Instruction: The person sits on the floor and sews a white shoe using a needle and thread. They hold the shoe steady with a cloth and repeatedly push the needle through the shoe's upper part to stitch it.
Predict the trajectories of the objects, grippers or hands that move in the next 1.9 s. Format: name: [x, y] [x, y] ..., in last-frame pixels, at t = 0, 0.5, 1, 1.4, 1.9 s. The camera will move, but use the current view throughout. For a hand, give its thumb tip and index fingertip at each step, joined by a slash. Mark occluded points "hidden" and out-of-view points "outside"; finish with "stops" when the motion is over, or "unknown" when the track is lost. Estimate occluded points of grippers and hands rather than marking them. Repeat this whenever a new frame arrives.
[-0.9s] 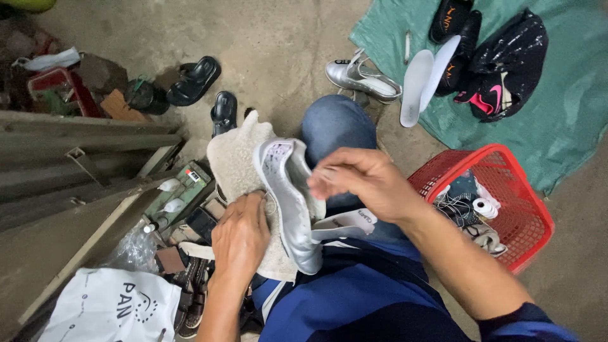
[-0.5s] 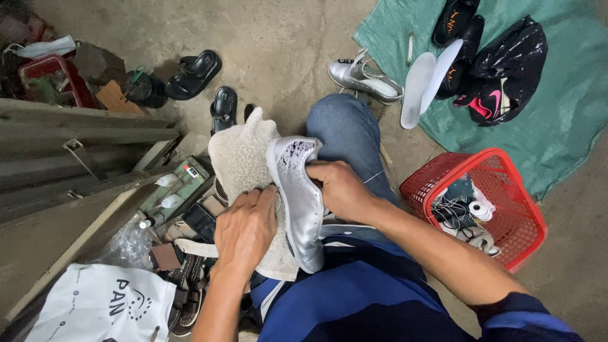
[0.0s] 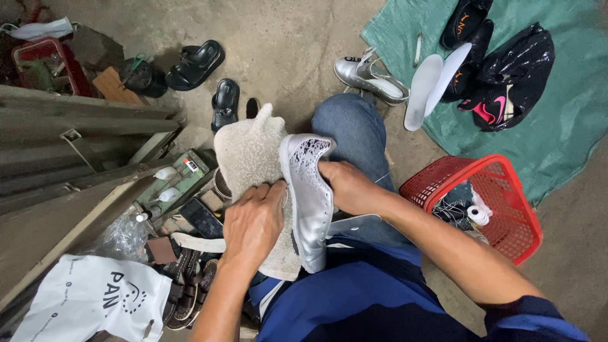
left hand: [278, 195]/[281, 188] [292, 185]/[270, 196] [293, 192]/[277, 202] [290, 189]/[285, 184] [299, 186]/[287, 179]
right hand: [315, 189]/[306, 182] [325, 174]/[312, 178] [316, 185]/[319, 187] [315, 191]/[324, 192] [333, 205]/[341, 207]

